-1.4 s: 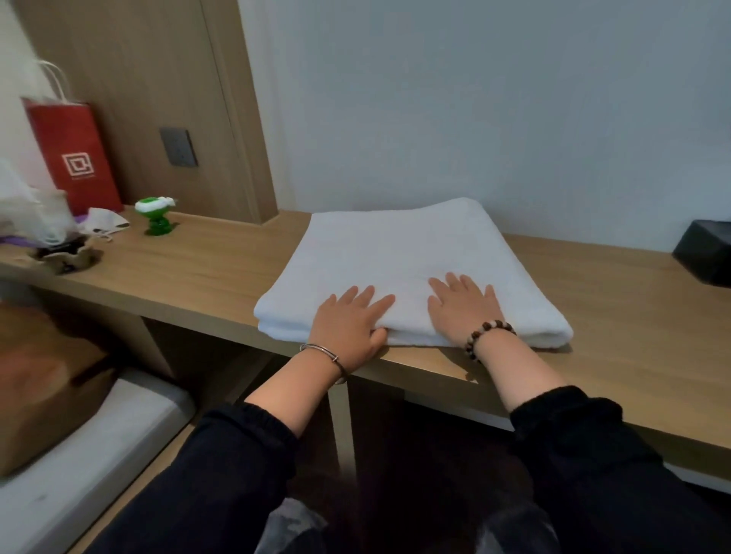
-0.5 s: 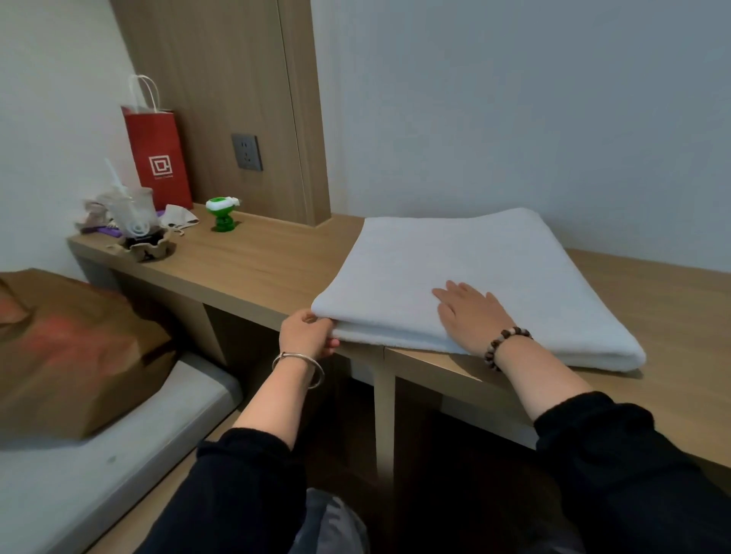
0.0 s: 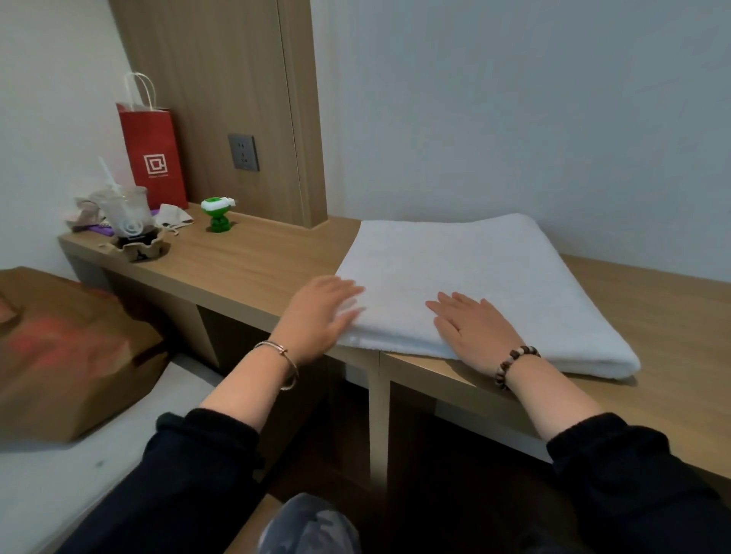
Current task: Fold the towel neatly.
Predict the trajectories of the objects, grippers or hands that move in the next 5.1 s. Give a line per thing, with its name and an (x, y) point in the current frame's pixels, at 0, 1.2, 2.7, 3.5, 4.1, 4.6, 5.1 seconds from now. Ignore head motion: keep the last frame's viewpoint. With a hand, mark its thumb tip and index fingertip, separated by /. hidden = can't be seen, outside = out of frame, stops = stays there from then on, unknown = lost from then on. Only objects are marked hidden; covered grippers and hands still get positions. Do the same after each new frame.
white towel: (463, 286) (462, 285) (413, 306) (437, 281) (450, 280) (444, 284) (440, 278)
left hand: (358, 306)/(363, 279) (485, 378)/(464, 370) (402, 300)/(408, 282) (454, 291)/(460, 283) (324, 305)/(332, 274) (307, 312)/(331, 280) (341, 279)/(326, 309)
right hand: (437, 314)/(426, 296) (534, 348)/(482, 327) (459, 317)/(465, 288) (522, 298)/(511, 280) (392, 328)/(403, 293) (388, 311)/(389, 292) (434, 293)/(422, 308)

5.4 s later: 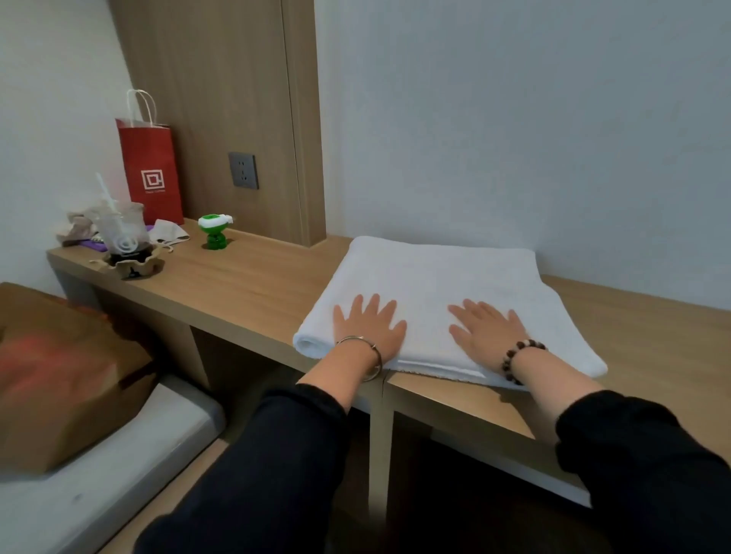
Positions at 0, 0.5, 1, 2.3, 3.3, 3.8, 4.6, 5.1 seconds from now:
white towel: (445, 306) (453, 339) (470, 345) (456, 341) (501, 286) (500, 303) (492, 303) (480, 303)
left hand: (398, 319)/(392, 299) (398, 303)/(379, 294) (419, 301)/(412, 286) (400, 279)/(401, 275) (405, 268)/(422, 249) (418, 319)/(430, 303) (482, 281)/(467, 258) (462, 285)/(463, 258)
right hand: (455, 325)/(451, 305) (473, 335)/(491, 355) (497, 318)/(511, 321) (501, 295)/(496, 278) (595, 277)/(591, 251) (584, 339)/(575, 312) (511, 280)/(510, 260) (539, 267)/(540, 267)

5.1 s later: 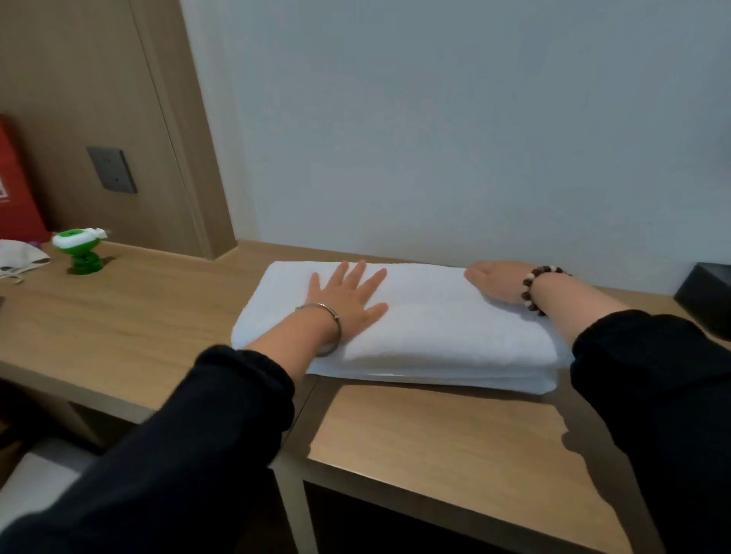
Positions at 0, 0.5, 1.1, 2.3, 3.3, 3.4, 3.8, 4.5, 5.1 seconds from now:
white towel: (405, 318) (340, 322) (336, 323) (342, 322) (337, 320) (337, 320) (336, 318) (340, 315) (332, 319)
left hand: (383, 299)/(383, 265) (340, 298)/(339, 269) (369, 298)/(344, 274) (368, 306)/(350, 276) (376, 415)/(369, 319) (378, 417)/(371, 320) (375, 419)/(375, 323) (380, 413)/(370, 320) (367, 412)/(358, 332)
right hand: (467, 269)/(469, 267) (432, 299)/(412, 325) (409, 350)/(413, 325) (421, 353)/(427, 346) (424, 386)/(416, 345) (429, 376)/(418, 341) (447, 394)/(430, 370) (379, 314)/(404, 333) (379, 327)/(377, 294)

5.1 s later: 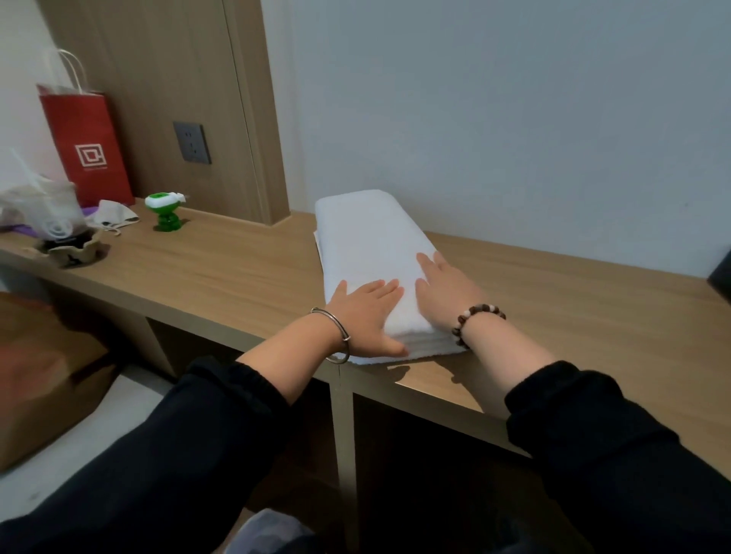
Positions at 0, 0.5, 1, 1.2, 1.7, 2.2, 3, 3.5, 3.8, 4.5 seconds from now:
white towel: (383, 268) (388, 272) (399, 280) (409, 281) (462, 277) (460, 291) (459, 294) (466, 292) (463, 289) (461, 288)
left hand: (408, 343)/(403, 281) (377, 275)/(386, 268) (371, 252)/(383, 254) (328, 252)/(330, 232) (387, 280)/(374, 257) (325, 303)/(322, 273) (356, 308)/(379, 301) (356, 299)/(368, 262) (344, 296)/(377, 281) (338, 297)/(371, 289)
right hand: (421, 279)/(420, 253) (426, 274)/(421, 248) (440, 264)/(439, 239) (441, 261)/(438, 237) (395, 249)/(396, 233) (408, 260)/(398, 268) (411, 258)/(404, 271) (409, 256)/(415, 275) (421, 322)/(411, 290) (456, 362)/(421, 297)

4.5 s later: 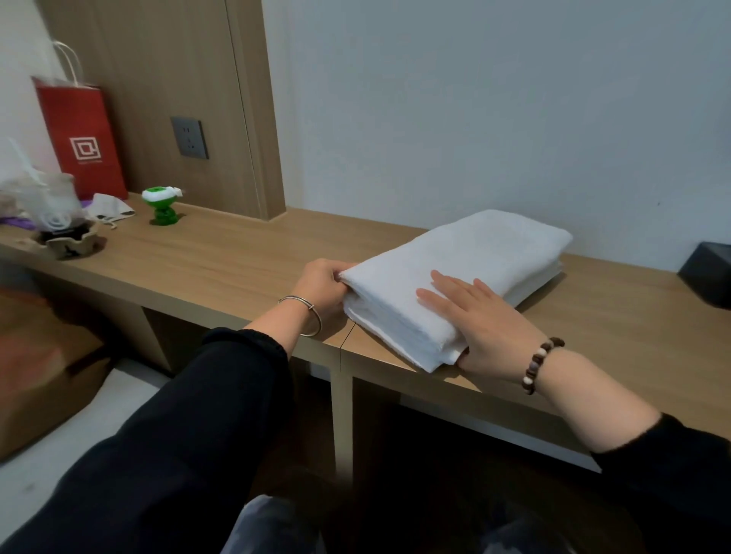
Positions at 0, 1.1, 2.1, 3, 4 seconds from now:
left hand: (338, 287)/(370, 279) (336, 296)/(366, 287) (398, 246)/(400, 242) (392, 260)/(387, 238) (347, 268)/(337, 284)
right hand: (450, 346)/(418, 285) (424, 365)/(416, 312) (484, 246)/(472, 239) (439, 254)/(445, 236) (401, 338)/(418, 267)

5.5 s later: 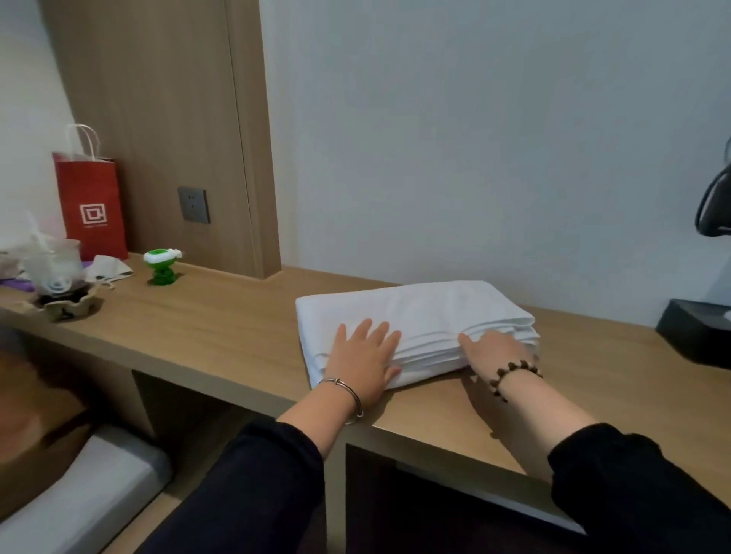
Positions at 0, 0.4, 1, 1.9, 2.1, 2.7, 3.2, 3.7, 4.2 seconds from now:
left hand: (397, 359)/(398, 324) (378, 338)/(380, 332) (370, 321)/(371, 324) (362, 344)/(369, 345) (348, 388)/(367, 369) (369, 372)/(368, 366) (357, 367)/(360, 358) (357, 362)/(357, 357) (352, 369)/(357, 361)
right hand: (466, 329)/(479, 362) (417, 329)/(411, 325) (428, 336)/(424, 340) (423, 350)/(427, 352) (424, 348)/(428, 350) (467, 353)/(460, 345) (519, 355)/(504, 354) (533, 358)/(521, 363) (501, 337)/(492, 332)

